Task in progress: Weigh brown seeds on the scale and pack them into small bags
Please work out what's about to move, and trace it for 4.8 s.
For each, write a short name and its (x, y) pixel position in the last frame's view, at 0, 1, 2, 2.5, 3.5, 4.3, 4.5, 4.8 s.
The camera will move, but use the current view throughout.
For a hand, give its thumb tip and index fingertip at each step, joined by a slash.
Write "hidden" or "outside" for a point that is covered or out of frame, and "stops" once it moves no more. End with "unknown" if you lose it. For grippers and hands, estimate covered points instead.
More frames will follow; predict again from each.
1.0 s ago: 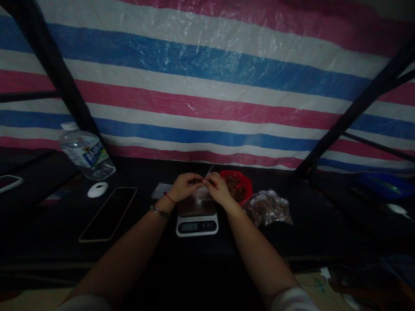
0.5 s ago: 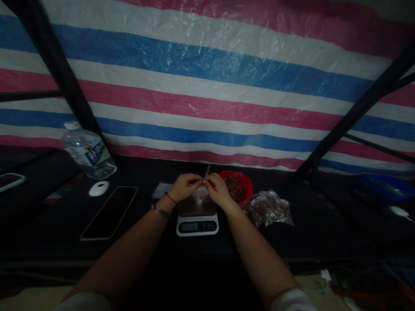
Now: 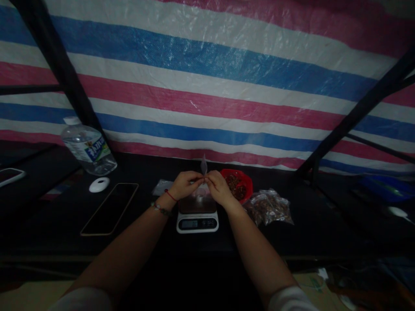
small clear zip bag: (204, 168) (207, 171) (203, 166) (199, 174) (190, 172) (188, 170) (193, 169) (228, 183)
left hand: (203, 181)/(205, 181) (203, 180)/(204, 184) (198, 180)/(204, 169) (202, 182)/(205, 165) (196, 175)/(192, 166) (193, 174)/(192, 168) (196, 172)/(196, 168) (229, 191)/(227, 190)
right hand: (206, 179)/(202, 183) (206, 179)/(205, 185) (207, 176)/(206, 168) (205, 178)/(199, 175) (228, 183)/(226, 181) (243, 179)/(241, 176) (246, 180)/(242, 179) (250, 186)/(244, 185)

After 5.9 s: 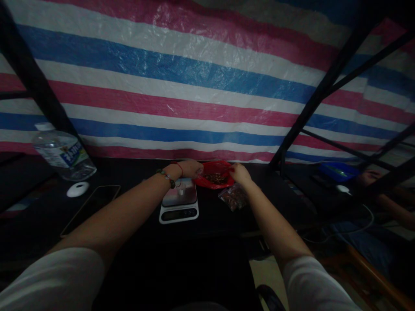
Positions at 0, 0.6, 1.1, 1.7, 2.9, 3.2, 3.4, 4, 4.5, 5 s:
small clear zip bag: (199, 170) (177, 159) (167, 171) stops
left hand: (199, 178)/(199, 178) (183, 166)/(181, 163) (174, 175)/(172, 168) (174, 177)/(173, 171) stops
right hand: (232, 171)/(229, 168) (215, 184)/(208, 178) (213, 180)/(209, 178) (216, 188)/(211, 180) (212, 184)/(208, 182) (214, 182)/(210, 179) (215, 178)/(211, 176) (183, 185)/(178, 186) (178, 189)/(174, 189) (178, 189)/(174, 190)

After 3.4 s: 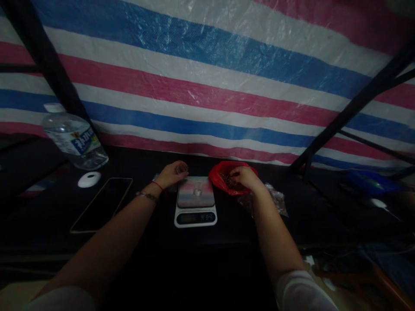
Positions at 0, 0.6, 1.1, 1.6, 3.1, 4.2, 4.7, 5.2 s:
small clear zip bag: (182, 168) (181, 169) (181, 168) (180, 168) (190, 178) (191, 181) (192, 181) (180, 168)
left hand: (188, 174)/(187, 168) (188, 173)/(187, 168) (187, 173)/(186, 168) (187, 173)/(186, 168) (194, 183)/(195, 182) (199, 188)/(198, 184) (199, 192)/(200, 182) (190, 175)/(185, 166)
right hand: (234, 179)/(229, 175) (202, 184)/(196, 185) (196, 188)/(192, 188) (197, 189)/(191, 189) (209, 189)/(205, 191) (231, 176)/(225, 173) (228, 181)/(223, 178) (227, 182)/(222, 178)

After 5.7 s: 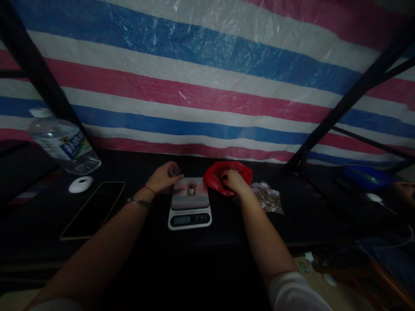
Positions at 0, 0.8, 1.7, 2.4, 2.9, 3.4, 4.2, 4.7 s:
right hand: (225, 181)/(220, 179) (223, 183)/(220, 176) (225, 180)/(220, 178) (201, 178)/(196, 176) (192, 187)/(186, 186) (190, 184)/(185, 184) (222, 181)/(215, 178) (225, 176)/(221, 175)

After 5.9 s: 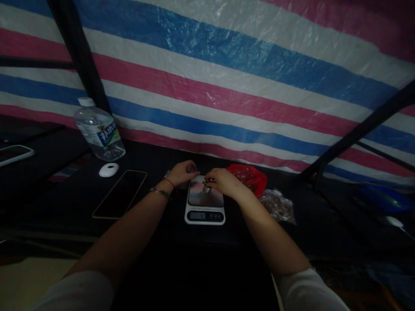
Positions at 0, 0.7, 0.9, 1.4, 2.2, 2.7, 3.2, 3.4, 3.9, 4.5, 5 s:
small clear zip bag: (192, 168) (183, 161) (178, 168) (185, 173) (204, 175) (196, 159) (190, 163) (192, 166) (192, 167) (191, 167) (197, 172)
tiny clear cup: (207, 187) (207, 187) (207, 187) (207, 187) (207, 187) (207, 187) (207, 187) (207, 187) (207, 187) (207, 185) (213, 174)
left hand: (200, 173)/(196, 169) (189, 168)/(188, 166) (181, 178)/(180, 174) (189, 178)/(187, 176) (209, 181)/(208, 178) (202, 164)/(199, 161) (199, 168)/(194, 163) (200, 172)/(196, 168) (200, 174)/(195, 167) (198, 173)/(195, 167) (203, 179)/(202, 171)
right hand: (207, 184)/(203, 182) (218, 174)/(213, 174) (224, 172)/(218, 170) (214, 192)/(214, 191) (214, 186)/(213, 186) (211, 181)/(209, 179) (240, 173)/(237, 174) (236, 183)/(231, 180) (237, 179)/(234, 176) (207, 191)/(205, 174) (212, 181)/(210, 168)

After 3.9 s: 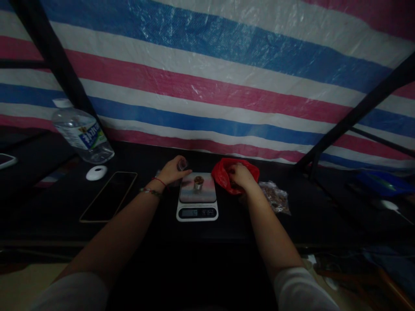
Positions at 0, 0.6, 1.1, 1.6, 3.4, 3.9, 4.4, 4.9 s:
small clear zip bag: (182, 164) (182, 164) (187, 169) (191, 172) (176, 159) stops
tiny clear cup: (198, 183) (199, 182) (204, 170) (200, 173) (199, 183) stops
left hand: (191, 171)/(186, 164) (189, 170)/(186, 164) (193, 176)/(193, 168) (198, 181)/(196, 170) (185, 160)/(181, 158) stops
right hand: (230, 173)/(227, 171) (197, 188)/(196, 170) (202, 177)/(200, 164) (200, 178)/(199, 170) unknown

